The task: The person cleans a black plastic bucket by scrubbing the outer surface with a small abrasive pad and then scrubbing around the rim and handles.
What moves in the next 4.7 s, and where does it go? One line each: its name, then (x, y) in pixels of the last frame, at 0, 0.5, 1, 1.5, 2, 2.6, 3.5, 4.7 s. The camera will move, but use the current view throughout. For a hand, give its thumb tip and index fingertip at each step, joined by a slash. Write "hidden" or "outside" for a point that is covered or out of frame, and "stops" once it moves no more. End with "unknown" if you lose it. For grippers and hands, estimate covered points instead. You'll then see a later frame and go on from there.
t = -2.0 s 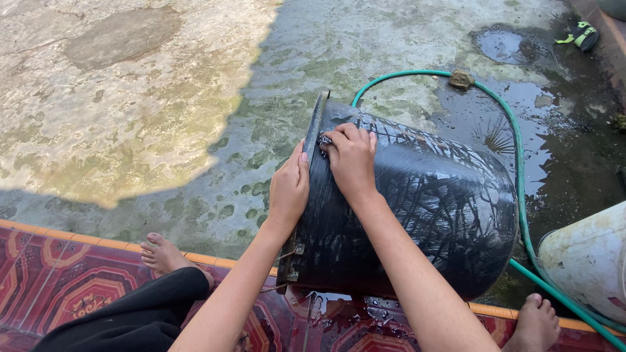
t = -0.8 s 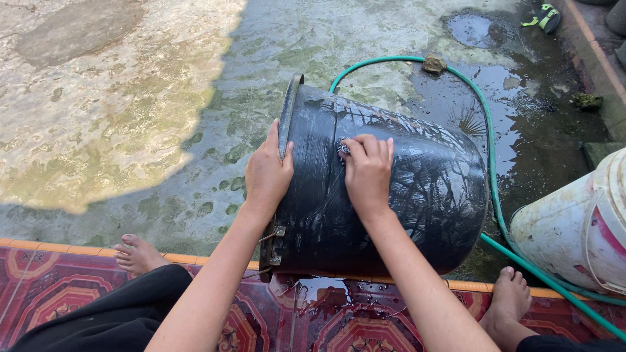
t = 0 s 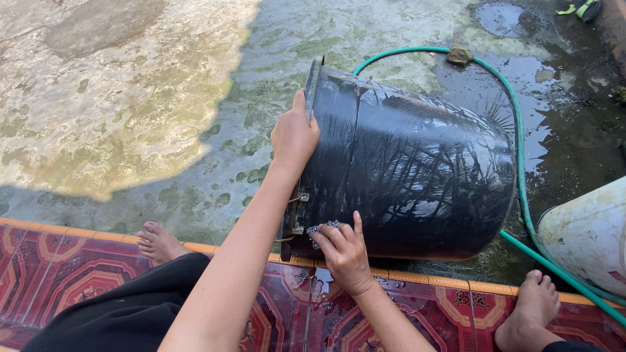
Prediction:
black plastic bucket: (399, 166) (400, 168) (399, 168) (378, 164) (375, 168) (379, 170) (369, 167) (360, 170)
small speckled scouring pad: (322, 233) (333, 235) (377, 203) (353, 152) (364, 125) (373, 93) (379, 154) (353, 199)
left hand: (310, 117)/(300, 90) (312, 116)/(299, 87) (310, 117)/(299, 89) (288, 118)/(289, 91) (274, 152)/(268, 121) (277, 150)/(273, 120) (272, 145)/(267, 112) (270, 136)/(264, 103)
right hand: (322, 241)/(311, 231) (336, 238)/(325, 229) (384, 213)/(373, 202) (360, 160)/(359, 148) (365, 125)/(370, 119) (373, 95)/(378, 95) (379, 163)/(382, 148) (353, 211)/(349, 193)

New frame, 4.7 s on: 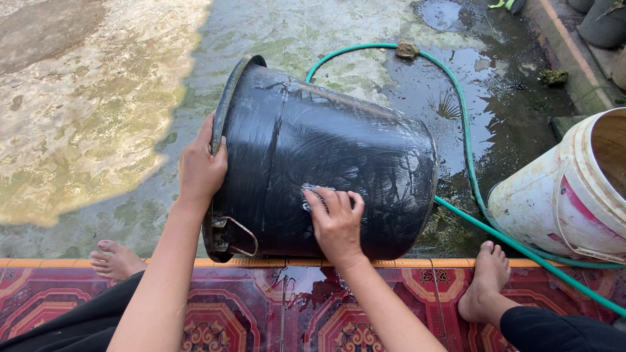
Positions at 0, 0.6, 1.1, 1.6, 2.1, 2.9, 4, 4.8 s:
black plastic bucket: (318, 166) (321, 158) (323, 159) (323, 160) (322, 157) (306, 148) (315, 154) (312, 148)
small speckled scouring pad: (312, 196) (317, 218) (315, 222) (315, 214) (356, 208) (362, 207) (359, 227) (425, 139)
left hand: (223, 141)/(213, 109) (230, 122)/(220, 92) (232, 119)/(222, 90) (233, 119)/(225, 91) (233, 121)/(223, 91) (211, 108)/(206, 81) (245, 66)/(228, 58) (232, 79)/(221, 71)
right hand: (314, 207)/(307, 190) (320, 227)/(307, 217) (318, 229)/(307, 219) (314, 223)/(307, 212) (358, 218)/(355, 202) (373, 213)/(361, 203) (365, 241)/(353, 230) (414, 135)/(415, 130)

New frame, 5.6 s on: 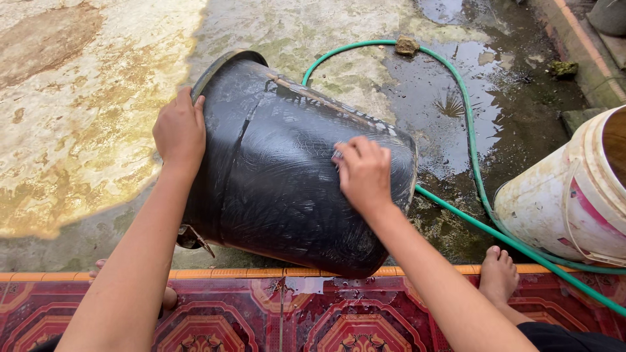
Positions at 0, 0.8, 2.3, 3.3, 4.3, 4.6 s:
small speckled scouring pad: (338, 155) (372, 135) (290, 219) (300, 166) (365, 204) (361, 252)
left hand: (199, 99)/(187, 93) (194, 116)/(181, 110) (200, 89)/(193, 96) (203, 86)/(197, 94) (202, 81)/(195, 91) (205, 77)/(198, 85)
right hand: (339, 163)/(340, 152) (371, 138)/(375, 132) (297, 228)/(286, 221) (308, 175)/(297, 167) (367, 209)/(361, 201) (363, 255)/(356, 251)

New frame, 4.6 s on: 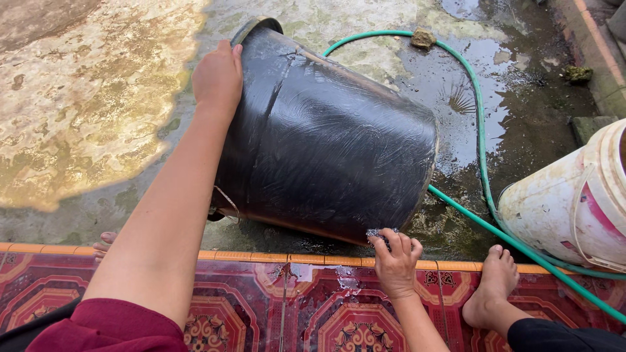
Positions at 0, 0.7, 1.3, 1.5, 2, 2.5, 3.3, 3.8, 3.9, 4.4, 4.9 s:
black plastic bucket: (321, 137) (323, 138) (324, 130) (322, 133) (326, 134) (328, 136) (333, 132) (336, 134) (338, 133) (341, 133) (343, 138)
small speckled scouring pad: (377, 236) (431, 196) (440, 160) (447, 128) (457, 128) (438, 165) (393, 139) (412, 205) (373, 198) (392, 201) (366, 91)
left hand: (237, 47)/(227, 55) (245, 45)/(233, 57) (249, 47)/(237, 61) (246, 44)/(234, 59) (250, 46)/(238, 58) (249, 47)/(237, 61) (250, 47)/(236, 56) (255, 53)/(241, 59) (253, 53)/(239, 60) (256, 54)/(242, 62) (249, 81)/(237, 89)
right hand: (378, 239)/(372, 234) (425, 192)/(429, 191) (434, 157)/(436, 154) (442, 120)/(445, 118) (448, 121)/(451, 117) (432, 163)/(433, 160) (389, 151)/(394, 132) (401, 203)/(423, 190) (363, 205)/(379, 187) (386, 201)/(394, 194) (359, 91)/(360, 82)

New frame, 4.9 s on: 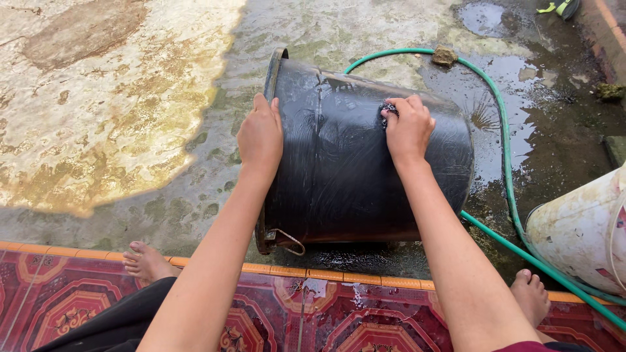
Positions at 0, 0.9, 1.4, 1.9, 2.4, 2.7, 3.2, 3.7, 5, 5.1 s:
black plastic bucket: (364, 156) (379, 162) (376, 159) (367, 168) (370, 168) (363, 164) (358, 164) (369, 170) (363, 164) (362, 163)
small speckled scouring pad: (388, 111) (301, 208) (306, 136) (312, 192) (286, 105) (274, 190) (290, 91) (294, 81) (290, 67) (290, 71)
left hand: (275, 100)/(262, 107) (277, 169)/(274, 152) (275, 170)/(275, 151) (296, 188)/(272, 161) (298, 186)/(287, 177) (296, 189)/(291, 182) (296, 203)/(287, 193) (300, 215)/(292, 206) (308, 226)/(300, 217) (306, 219)/(298, 211)
right hand: (381, 111)/(383, 103) (296, 225)/(286, 217) (303, 138)/(304, 128) (315, 197)/(307, 180) (285, 108)/(285, 103) (282, 192)/(271, 183) (285, 91)/(288, 84) (288, 81)/(293, 72) (283, 72)/(288, 65) (282, 72)/(287, 65)

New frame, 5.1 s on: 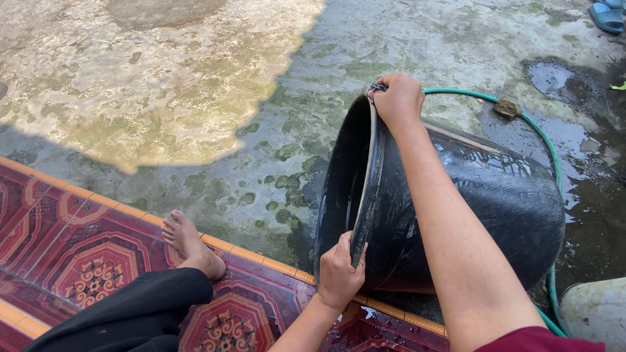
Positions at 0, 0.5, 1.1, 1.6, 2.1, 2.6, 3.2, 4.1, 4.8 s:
black plastic bucket: (438, 200) (443, 207) (434, 203) (436, 202) (434, 199) (440, 201) (439, 191) (429, 182) (433, 187)
small speckled scouring pad: (378, 89) (368, 160) (360, 203) (368, 130) (364, 110) (372, 143) (362, 137) (358, 206) (374, 149)
left hand: (364, 241)/(357, 231) (368, 224)/(355, 210) (369, 235)/(356, 232) (370, 221)/(356, 226) (371, 221)/(357, 224) (368, 225)/(356, 229) (362, 244)/(338, 228) (350, 236)/(336, 229) (350, 248)/(336, 239)
right hand: (369, 88)/(376, 83) (365, 159)/(367, 155) (362, 207)/(361, 200) (362, 128)/(365, 123) (362, 107)/(365, 104) (366, 142)/(369, 137) (357, 138)/(361, 131) (361, 205)/(358, 200) (370, 146)/(371, 139)

